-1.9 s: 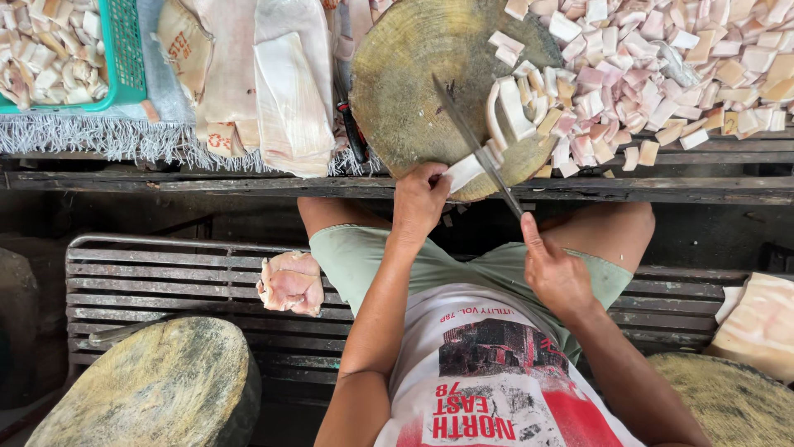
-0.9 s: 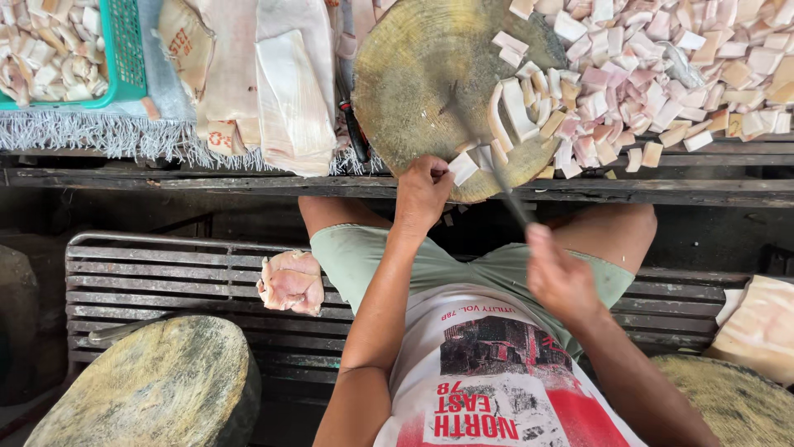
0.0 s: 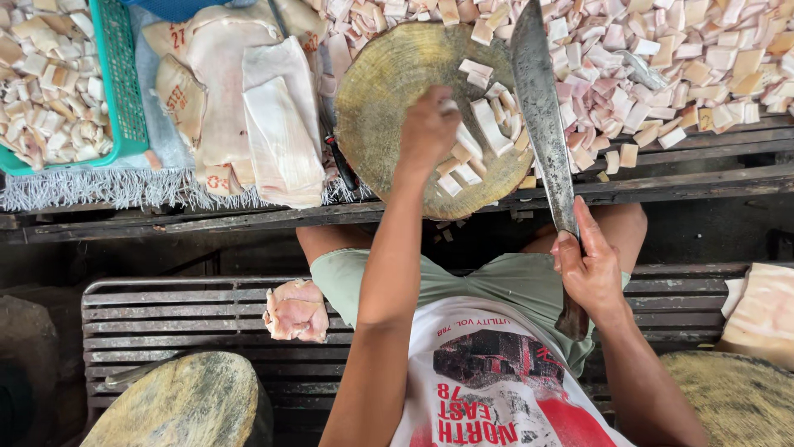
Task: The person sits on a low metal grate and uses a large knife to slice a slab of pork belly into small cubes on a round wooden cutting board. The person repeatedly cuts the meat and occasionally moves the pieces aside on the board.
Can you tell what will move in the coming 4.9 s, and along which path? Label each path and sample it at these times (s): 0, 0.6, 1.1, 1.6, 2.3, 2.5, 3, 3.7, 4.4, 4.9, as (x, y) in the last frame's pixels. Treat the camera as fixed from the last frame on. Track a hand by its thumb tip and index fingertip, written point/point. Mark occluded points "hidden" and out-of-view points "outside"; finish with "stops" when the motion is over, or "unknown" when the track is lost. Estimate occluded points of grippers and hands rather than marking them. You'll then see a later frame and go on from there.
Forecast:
large machete-like knife: (550, 155) (508, 182) (537, 159) (544, 159) (469, 191) (471, 185) (580, 148) (487, 207) (538, 140) (505, 175)
pale pork strip: (463, 133) (436, 178) (440, 199) (440, 195) (444, 190) (440, 195) (452, 193) (452, 193) hidden hidden
pale pork strip: (490, 128) hidden hidden hidden hidden hidden (485, 103) (388, 103) (471, 183) (460, 184)
left hand: (454, 109)/(450, 94) (422, 186)/(416, 174) (426, 221)/(415, 200) (434, 214)/(424, 194) (439, 207)/(428, 191) (438, 209)/(427, 195) (486, 113)/(481, 86) (378, 104)/(381, 96) (448, 193)/(449, 184) (446, 193)/(444, 186)
right hand: (561, 238)/(577, 198) (543, 251)/(543, 211) (549, 259)/(563, 237) (554, 264)/(568, 238) (525, 269)/(525, 238) (531, 272)/(524, 234) (581, 228)/(602, 187) (542, 278)/(540, 237) (569, 236)/(577, 198) (551, 265)/(550, 227)

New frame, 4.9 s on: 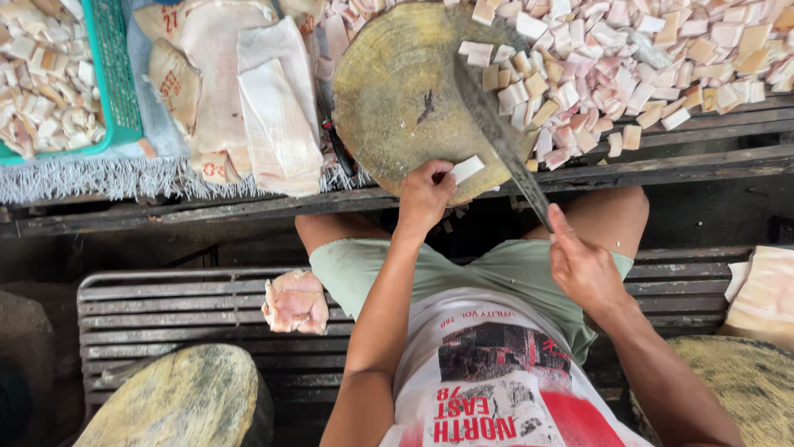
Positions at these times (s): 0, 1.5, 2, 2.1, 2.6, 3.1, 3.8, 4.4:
large machete-like knife: (511, 158) (599, 82) (361, 126) (329, 126) (322, 118) (539, 100) (491, 141) (590, 124)
long white slab of pork belly: (279, 119) (279, 119) (279, 119) (279, 119) (279, 108) (460, 108) (480, 143) (478, 146)
left hand: (452, 177)/(450, 170) (513, 116)/(505, 92) (323, 154)/(313, 142) (290, 156)/(272, 144) (276, 130)/(270, 127) (417, 133)/(419, 123) (444, 150)/(437, 136) (436, 152)/(431, 140)
right hand: (556, 248)/(557, 209) (606, 169)/(619, 128) (395, 177)/(388, 137) (367, 177)/(358, 138) (354, 169)/(349, 127) (540, 194)/(558, 145) (537, 229)/(537, 189) (573, 234)/(575, 231)

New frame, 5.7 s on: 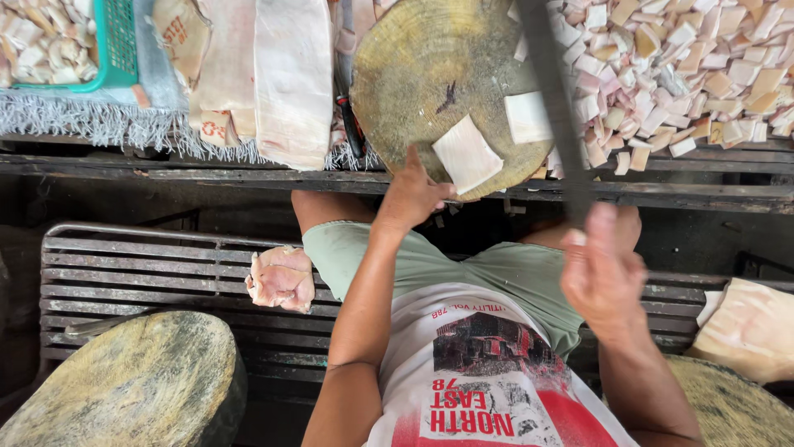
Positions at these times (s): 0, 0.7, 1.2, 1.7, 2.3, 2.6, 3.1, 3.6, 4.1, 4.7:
large machete-like knife: (561, 124) (529, 149) (590, 131) (524, 152) (515, 150) (538, 144) (570, 141) (592, 157) (538, 174) (550, 149)
long white slab of pork belly: (468, 155) (477, 182) (476, 178) (474, 181) (469, 175) (475, 170) (470, 171) (474, 177) (474, 177) hidden
short pork strip: hidden hidden (502, 128) (502, 128) (502, 128) (502, 128) (502, 128) (515, 131) (449, 103) (500, 165)
left hand: (450, 189)/(406, 148) (469, 160)/(458, 144) (462, 200)/(452, 173) (464, 197)/(453, 174) (467, 188)/(456, 168) (472, 188)/(459, 171) (460, 190)/(444, 166) (493, 123)/(507, 94) (429, 101)/(426, 96) (489, 190)/(483, 158)
right hand: (574, 247)/(595, 217) (555, 237)/(562, 198) (596, 241)/(621, 202) (557, 248)/(567, 208) (554, 254)/(563, 215) (553, 253)/(564, 220) (556, 256)/(573, 231) (590, 238)/(613, 196) (565, 261)/(576, 219) (571, 234)/(581, 195)

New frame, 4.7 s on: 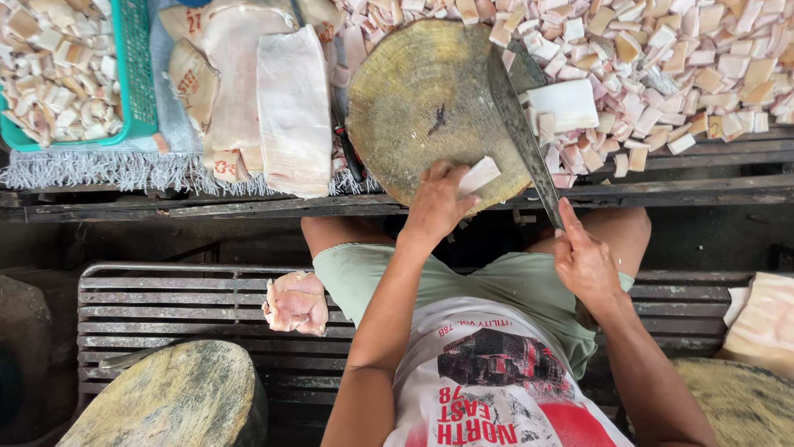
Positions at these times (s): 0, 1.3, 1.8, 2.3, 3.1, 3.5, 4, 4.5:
large machete-like knife: (531, 155) (543, 137) (517, 168) (647, 143) (498, 186) (512, 144) (506, 131) (474, 181)
square white piece of pork belly: (562, 106) (562, 106) (562, 106) (602, 96) (423, 143) (459, 171) (445, 171) (450, 178)
short pork strip: (476, 176) (466, 182) (461, 185) hidden hidden hidden hidden hidden
left hand: (474, 200)/(465, 170) (457, 201)/(451, 184) (460, 196)/(455, 180) (564, 118)/(555, 84) (411, 152)/(381, 120) (456, 188)/(419, 154) (436, 184)/(415, 170) (449, 179)/(427, 147)
right hand: (561, 237)/(565, 197) (577, 258)/(594, 221) (558, 259)/(564, 217) (632, 218)/(659, 179) (551, 264)/(548, 226) (548, 240)/(550, 201) (557, 245)/(565, 218) (530, 254)/(523, 216)

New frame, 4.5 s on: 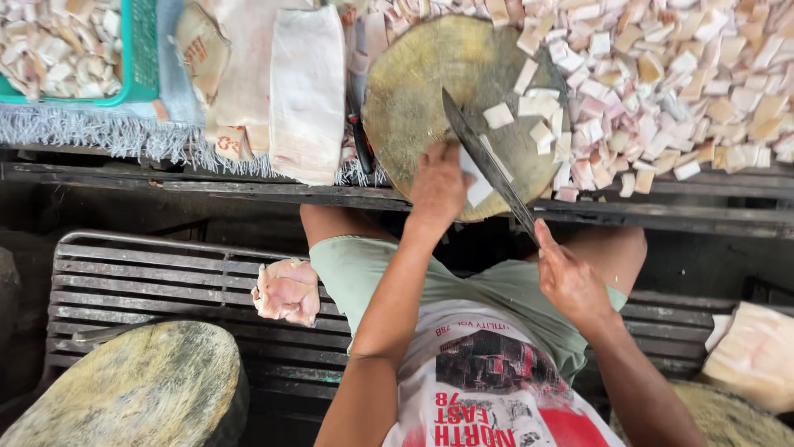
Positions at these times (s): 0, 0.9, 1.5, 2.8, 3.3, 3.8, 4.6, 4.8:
large machete-like knife: (496, 176) (512, 156) (532, 156) (569, 152) (544, 169) (542, 156) (537, 152) (614, 144)
square white piece of pork belly: (481, 170) (484, 184) (471, 185) (472, 177) (472, 177) hidden hidden hidden
short pork strip: hidden (504, 135) (504, 135) (506, 134) (453, 108) (490, 179) stops
left hand: (471, 172)/(452, 136) (465, 208)/(458, 180) (462, 205)/(454, 180) (478, 149)/(486, 125) (443, 116)/(436, 108) (489, 187)/(482, 160) (472, 198)/(471, 181) (480, 197)/(476, 182)
right hand: (544, 256)/(543, 216) (552, 247)/(559, 208) (569, 254)/(579, 216) (578, 248)/(595, 206) (564, 262)/(578, 221) (571, 245)/(577, 204) (577, 262)/(587, 223) (587, 262)/(615, 239)

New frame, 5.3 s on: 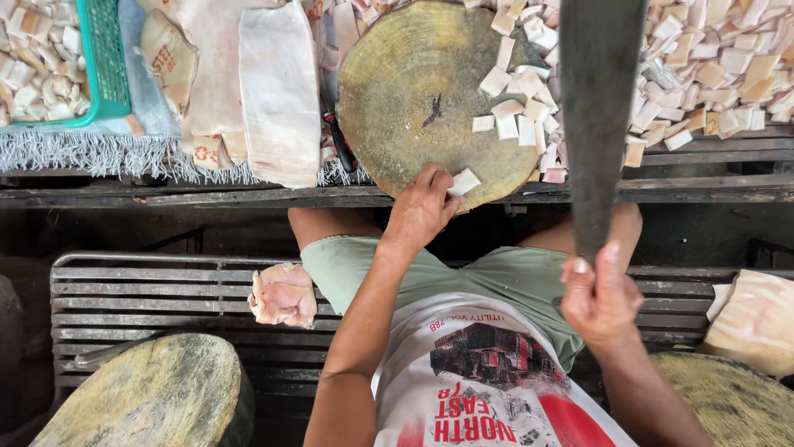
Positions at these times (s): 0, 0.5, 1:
large machete-like knife: (595, 137) (503, 164) (616, 76)
left hand: (458, 201)/(449, 185) (450, 193)/(437, 186) (491, 162)/(482, 151)
right hand: (572, 260)/(599, 241) (555, 273)/(558, 232) (631, 162)/(640, 119)

